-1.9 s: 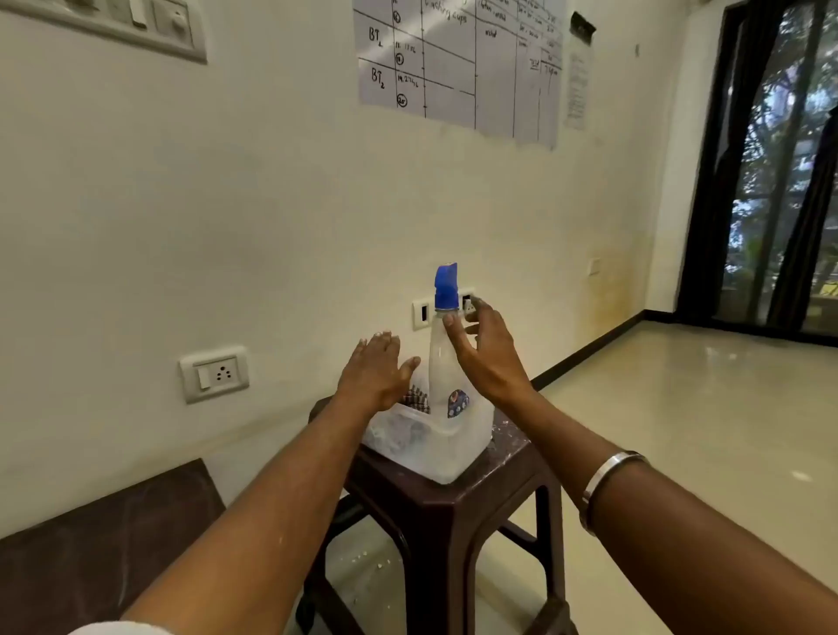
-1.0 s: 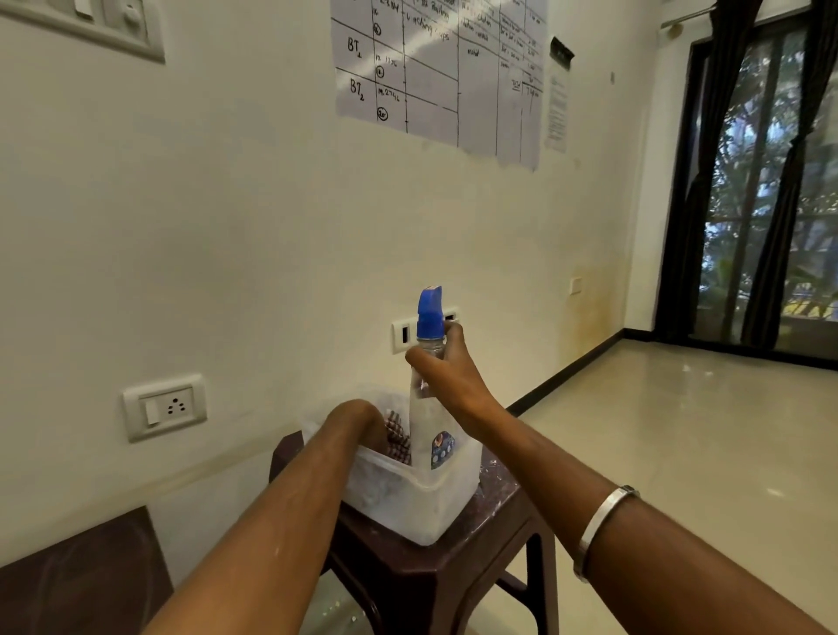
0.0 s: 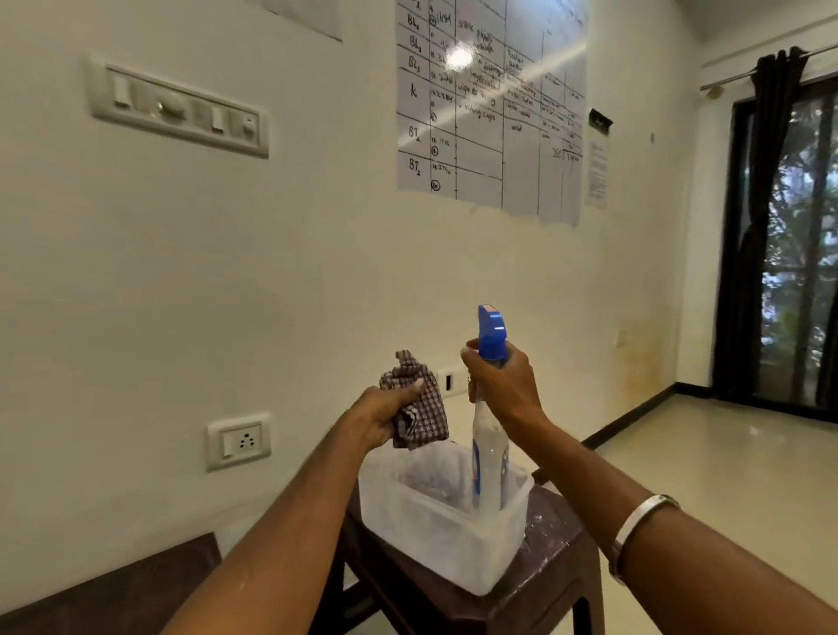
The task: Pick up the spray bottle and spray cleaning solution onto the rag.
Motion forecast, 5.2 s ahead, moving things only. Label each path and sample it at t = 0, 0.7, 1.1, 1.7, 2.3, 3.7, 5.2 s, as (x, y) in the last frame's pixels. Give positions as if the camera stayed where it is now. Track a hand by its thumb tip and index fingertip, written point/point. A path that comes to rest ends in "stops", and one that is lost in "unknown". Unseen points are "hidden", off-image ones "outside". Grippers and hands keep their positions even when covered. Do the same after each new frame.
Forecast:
clear spray bottle with blue nozzle: (491, 422) (432, 460) (453, 481) (458, 498) (458, 538) (476, 526) (475, 445)
checkered rag: (415, 402) (354, 351) (362, 374) (364, 374) (360, 380) (366, 386) (397, 396)
left hand: (425, 387)/(424, 393) (341, 330)/(372, 328) (346, 350)/(375, 351) (347, 348)/(376, 350) (341, 354)/(368, 356) (351, 360)/(374, 359) (385, 371)/(384, 375)
right hand: (465, 349)/(469, 348) (370, 356)/(376, 366) (389, 386)/(395, 390) (395, 399)/(404, 403) (392, 435)/(396, 436) (413, 423)/(421, 425) (449, 373)/(472, 379)

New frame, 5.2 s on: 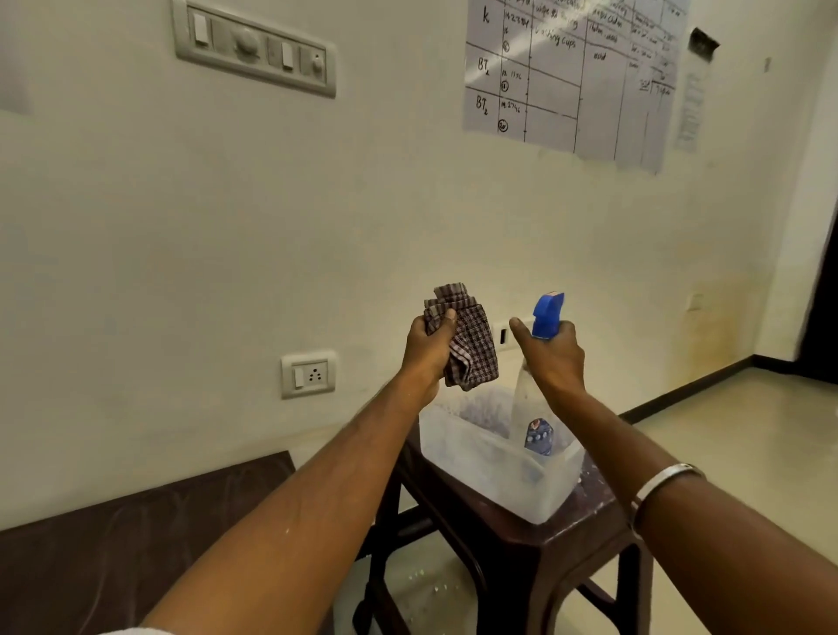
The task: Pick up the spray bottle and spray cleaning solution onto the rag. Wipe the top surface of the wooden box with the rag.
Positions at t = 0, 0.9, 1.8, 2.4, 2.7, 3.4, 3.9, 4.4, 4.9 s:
checkered rag: (463, 336) (427, 336) (247, 394) (247, 450) (258, 461) (259, 459) (253, 460) (239, 468) (253, 468)
left hand: (450, 312)/(448, 317) (405, 309)/(403, 313) (241, 404)/(255, 404) (180, 543)/(172, 542) (170, 570)/(163, 538) (170, 570)/(152, 530) (169, 572)/(158, 536) stops
right hand: (516, 317)/(538, 326) (442, 366)/(457, 360) (212, 430)/(260, 369) (226, 452)/(257, 442) (238, 464)/(267, 442) (251, 467)/(259, 437) (248, 473)/(257, 443) (236, 474)/(243, 451) (249, 475)/(260, 452)

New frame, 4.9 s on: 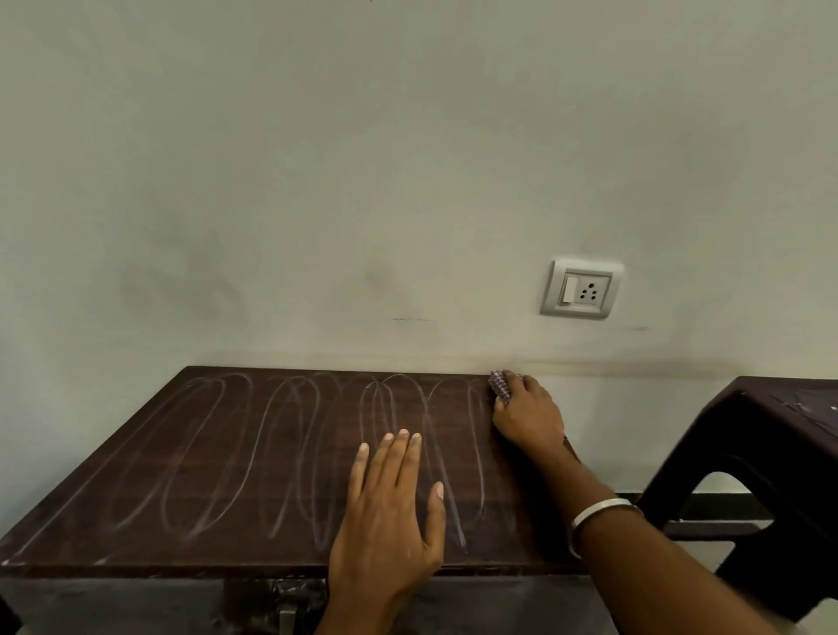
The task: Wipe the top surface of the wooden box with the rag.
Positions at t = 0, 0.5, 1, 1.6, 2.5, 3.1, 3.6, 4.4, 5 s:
checkered rag: (500, 386) (512, 394) (522, 406) (532, 424) (494, 457) (506, 489) (541, 495) (479, 471) (490, 457)
left hand: (440, 486)/(421, 438) (438, 486)/(420, 435) (437, 488)/(418, 434) (434, 487)/(418, 437) (434, 491)/(415, 438) (420, 492)/(401, 438) (364, 490)/(350, 436) stops
right hand: (498, 394)/(508, 370) (508, 401)/(519, 376) (520, 413)/(533, 387) (531, 433)/(543, 403) (488, 470)/(501, 427) (503, 507)/(518, 457) (536, 510)/(556, 466) (471, 488)/(496, 446) (486, 473)/(507, 434)

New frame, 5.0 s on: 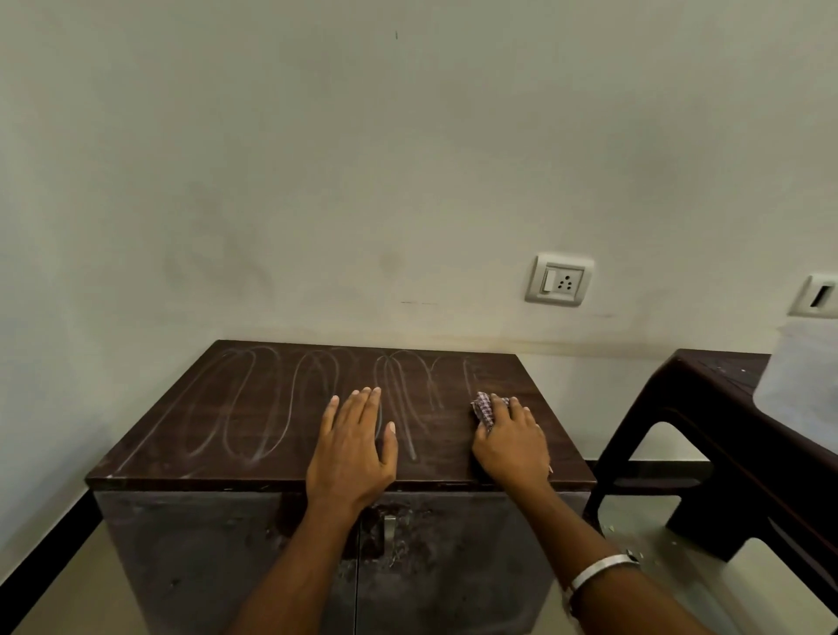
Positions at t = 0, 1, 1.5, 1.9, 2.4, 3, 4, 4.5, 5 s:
checkered rag: (484, 410) (439, 390) (462, 383) (419, 380) (439, 369) (463, 358) (385, 350) (397, 356) (452, 363)
left hand: (390, 423)/(375, 387) (390, 423)/(376, 386) (390, 424)/(378, 386) (389, 424)/(379, 387) (391, 424)/(380, 387) (392, 425)/(381, 390) (321, 426)/(319, 390) stops
right hand: (482, 420)/(497, 393) (435, 402)/(446, 375) (460, 393)/(472, 370) (417, 390)/(427, 364) (435, 378)/(446, 356) (459, 366)/(470, 350) (382, 359)/(389, 338) (393, 363)/(402, 344) (450, 371)/(459, 354)

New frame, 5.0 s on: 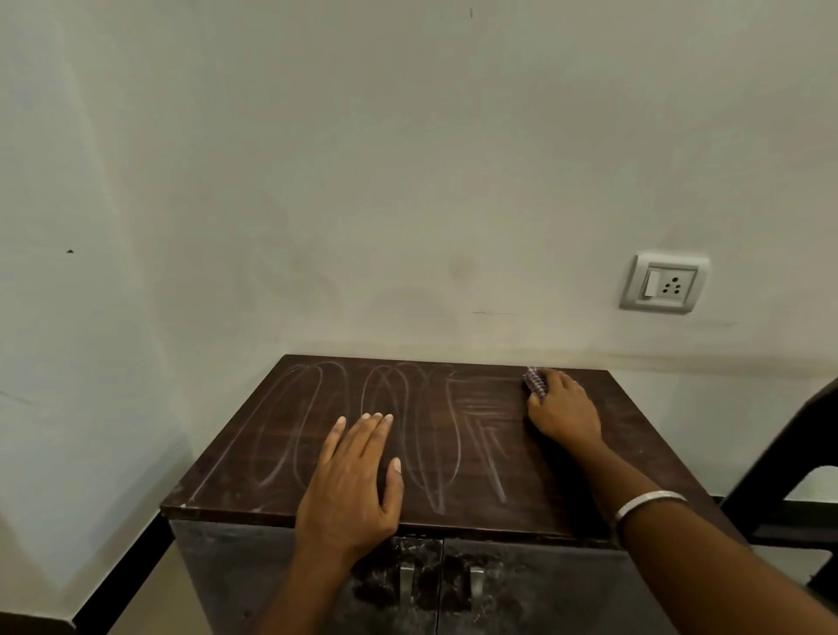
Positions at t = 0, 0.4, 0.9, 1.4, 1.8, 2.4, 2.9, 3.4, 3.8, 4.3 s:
checkered rag: (536, 382) (456, 398) (512, 410) (533, 426) (541, 435) (560, 460) (648, 453) (446, 436) (564, 409) (527, 377)
right hand: (534, 392)/(543, 371) (455, 412)/(462, 383) (509, 420)/(519, 391) (529, 440)/(538, 404) (540, 449)/(550, 412) (558, 478)/(564, 433) (646, 470)/(653, 435) (445, 452)/(451, 410) (565, 423)/(569, 391) (526, 386)/(533, 364)

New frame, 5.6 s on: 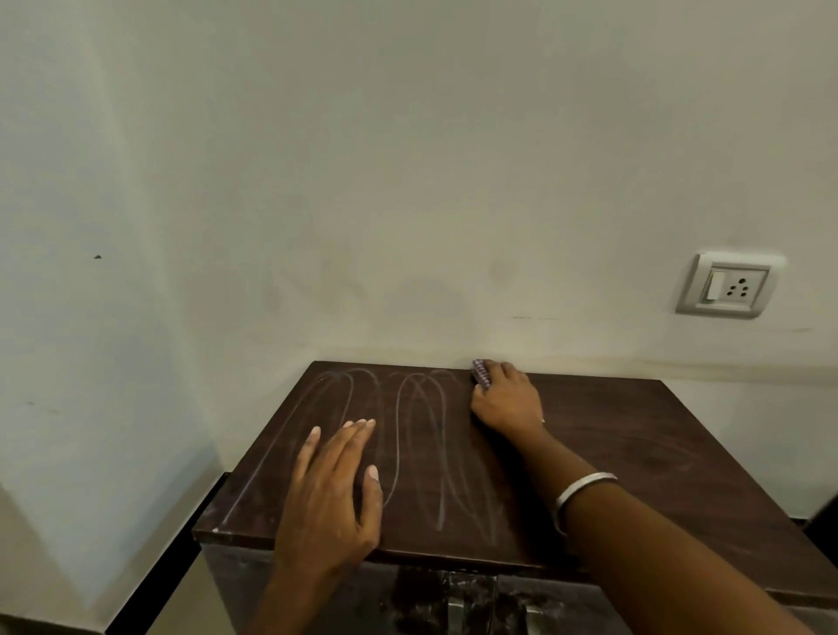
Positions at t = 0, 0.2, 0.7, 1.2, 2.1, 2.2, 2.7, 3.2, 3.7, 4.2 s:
checkered rag: (482, 374) (428, 376) (514, 381) (409, 401) (413, 430) (439, 431) (427, 448) (511, 461) (397, 469) (497, 474)
left hand: (374, 467)/(374, 421) (368, 465)/(366, 419) (365, 465)/(359, 421) (367, 465)/(361, 421) (363, 466)/(357, 426) (363, 466)/(356, 425) (364, 469)/(357, 427) (338, 471)/(333, 429) (322, 469)/(318, 432) (296, 471)/(289, 434)
right hand: (478, 384)/(487, 362) (423, 387)/(435, 360) (510, 392)/(522, 369) (404, 415)/(417, 383) (410, 443)/(424, 405) (436, 445)/(449, 406) (422, 464)/(442, 420) (503, 473)/(524, 432) (385, 487)/(408, 437) (488, 491)/(514, 448)

